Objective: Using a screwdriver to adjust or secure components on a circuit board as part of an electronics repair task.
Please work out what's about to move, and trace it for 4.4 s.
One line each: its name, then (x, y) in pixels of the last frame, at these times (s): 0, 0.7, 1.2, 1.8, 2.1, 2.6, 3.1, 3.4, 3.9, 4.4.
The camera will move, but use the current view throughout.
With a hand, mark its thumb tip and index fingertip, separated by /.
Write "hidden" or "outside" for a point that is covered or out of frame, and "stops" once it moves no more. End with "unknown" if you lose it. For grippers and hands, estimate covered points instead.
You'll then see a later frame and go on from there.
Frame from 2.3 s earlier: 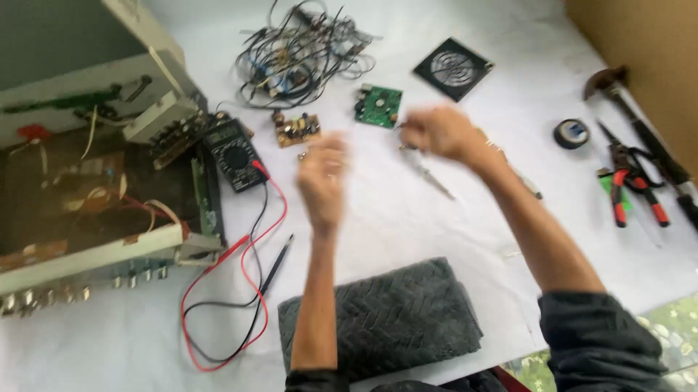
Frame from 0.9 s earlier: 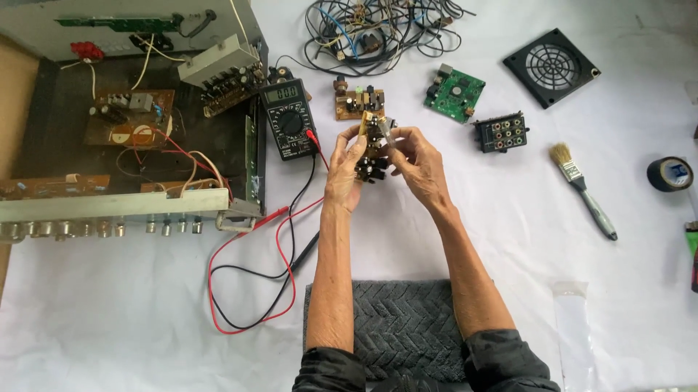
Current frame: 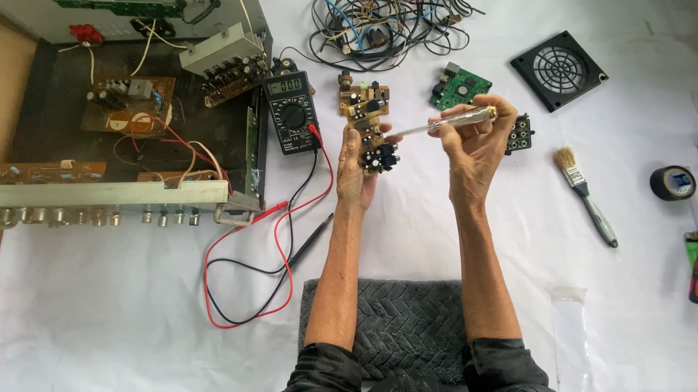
clear-handled tester screwdriver: (442, 123) (436, 122) (426, 127) (414, 132) (411, 134) (401, 139) (423, 131) (419, 131) stops
left hand: (352, 131)/(365, 117) (354, 131)/(370, 117) (356, 131)/(370, 119) (352, 131)/(368, 119) (352, 131)/(367, 118) (349, 131)/(364, 118) (347, 133)/(362, 118) (355, 133)/(369, 120) (361, 132)/(377, 119) (357, 133)/(382, 123)
right hand: (440, 122)/(479, 96) (439, 122)/(487, 98) (430, 126)/(472, 102) (415, 132)/(452, 104) (413, 133)/(449, 104) (400, 139)/(429, 109) (426, 130)/(465, 100) (421, 132)/(460, 105) (411, 132)/(443, 109) (417, 131)/(450, 110)

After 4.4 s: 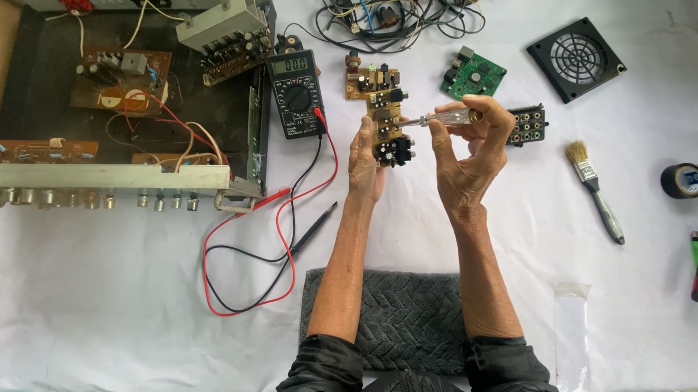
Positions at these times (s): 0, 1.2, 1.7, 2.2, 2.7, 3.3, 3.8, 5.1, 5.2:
clear-handled tester screwdriver: (434, 120) (439, 118) (429, 121) (425, 120) (416, 125) (439, 117) (440, 117) (429, 116) (431, 117)
left hand: (365, 119)/(391, 110) (387, 127)/(387, 108) (389, 130)/(388, 109) (377, 122)/(386, 108) (386, 123)/(386, 112) (381, 126)/(382, 116) (382, 126)/(384, 116) (372, 128)/(379, 118) (372, 126)/(385, 113)
right hand: (433, 119)/(471, 99) (437, 116)/(478, 100) (427, 121)/(457, 106) (424, 122)/(445, 104) (416, 126)/(432, 108) (437, 115)/(464, 92) (437, 117)/(466, 93) (435, 116)/(446, 92) (445, 114)/(450, 92)

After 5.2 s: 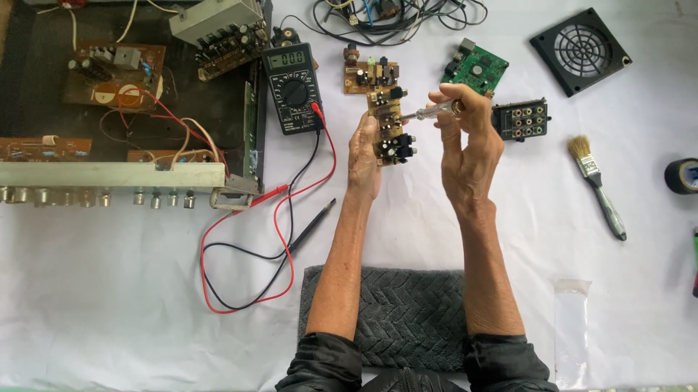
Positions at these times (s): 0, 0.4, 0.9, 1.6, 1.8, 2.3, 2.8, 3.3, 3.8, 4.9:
narrow tan circuit board with black jacks: (390, 126) (388, 124) (383, 125) (382, 128) (383, 129) (383, 122) (386, 120) (377, 119) (382, 116) (375, 114)
clear-handled tester screwdriver: (429, 112) (439, 113) (426, 119) (450, 105) (448, 105) (454, 105) (444, 106) (452, 111) (446, 116) (432, 119)
left hand: (369, 120)/(382, 107) (371, 117)/(383, 99) (365, 118)/(377, 101) (362, 120)/(378, 104) (364, 120)/(380, 104) (366, 119)/(377, 101) (371, 119)/(375, 98) (359, 114)/(365, 95) (362, 115)/(371, 93) (358, 115)/(363, 93)
right hand: (444, 109)/(448, 85) (448, 104)/(464, 103) (431, 118)/(436, 107) (484, 101)/(491, 88) (482, 102)/(489, 90) (494, 101)/(501, 89) (480, 105)/(489, 92) (489, 100)/(498, 87) (466, 102)/(477, 89) (443, 110)/(457, 93)

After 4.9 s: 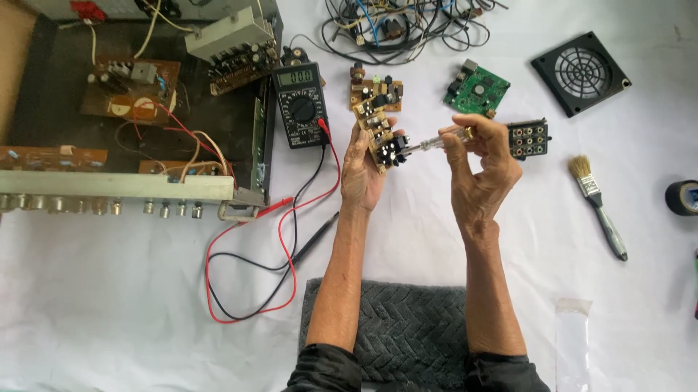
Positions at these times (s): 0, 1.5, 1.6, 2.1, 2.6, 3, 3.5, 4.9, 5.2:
clear-handled tester screwdriver: (435, 142) (426, 146) (422, 146) (418, 147) (421, 145) (417, 146) (407, 149) (443, 137) (447, 141)
right hand: (446, 133)/(459, 118) (429, 140)/(449, 115) (426, 139)/(444, 115) (420, 141)/(437, 117) (425, 140)/(443, 117) (423, 140)/(438, 119) (404, 149)/(410, 130) (452, 133)/(464, 119) (460, 132)/(473, 117)

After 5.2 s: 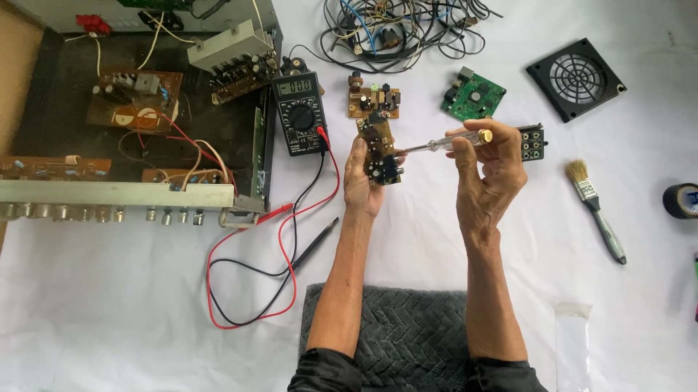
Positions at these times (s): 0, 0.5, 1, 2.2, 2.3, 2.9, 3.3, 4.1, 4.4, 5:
narrow tan circuit board with black jacks: (380, 149) (380, 146) (383, 146) (389, 149) stops
clear-handled tester screwdriver: (443, 144) (439, 141) (442, 144) (459, 141) (461, 138) (455, 135) (449, 136) (451, 135) (440, 137) (429, 141)
left hand: (361, 138)/(371, 127) (361, 137)/(371, 129) (364, 134)/(372, 129) (384, 144)/(383, 129) (390, 148)/(384, 130) (390, 146)/(385, 132) (394, 146)/(387, 134) (382, 139)/(388, 131) (381, 140)/(386, 132) (379, 139)/(381, 127)
right hand: (456, 135)/(469, 120) (449, 136)/(463, 120) (447, 137)/(460, 125) (472, 131)/(484, 121) (472, 132)/(484, 120) (468, 132)/(479, 118) (464, 134)/(474, 119) (467, 131)/(476, 117) (454, 135)/(464, 121) (432, 142)/(443, 129)

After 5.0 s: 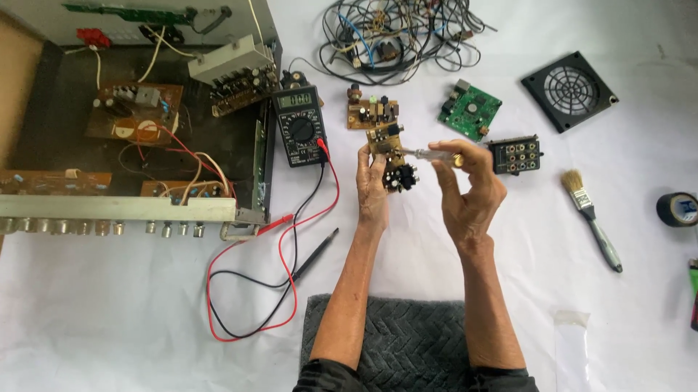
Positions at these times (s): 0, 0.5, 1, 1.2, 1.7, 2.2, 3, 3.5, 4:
clear-handled tester screwdriver: (430, 156) (418, 157) (412, 159) (413, 158) (418, 158) (420, 158) (436, 159) (439, 158) (455, 148)
left hand: (379, 151)/(380, 140) (380, 153)/(383, 139) (376, 152)/(378, 140) (375, 152)/(373, 140) (370, 152)/(369, 140) (374, 152)/(374, 140) (385, 155)/(382, 144) (385, 154)/(382, 144) (393, 157)/(390, 144)
right hand: (433, 157)/(443, 144) (423, 161)/(431, 149) (420, 162)/(426, 152) (422, 158)/(426, 149) (429, 159)/(437, 148) (423, 160)/(432, 148) (447, 155)/(460, 142) (452, 152)/(465, 139) (475, 148)/(486, 135)

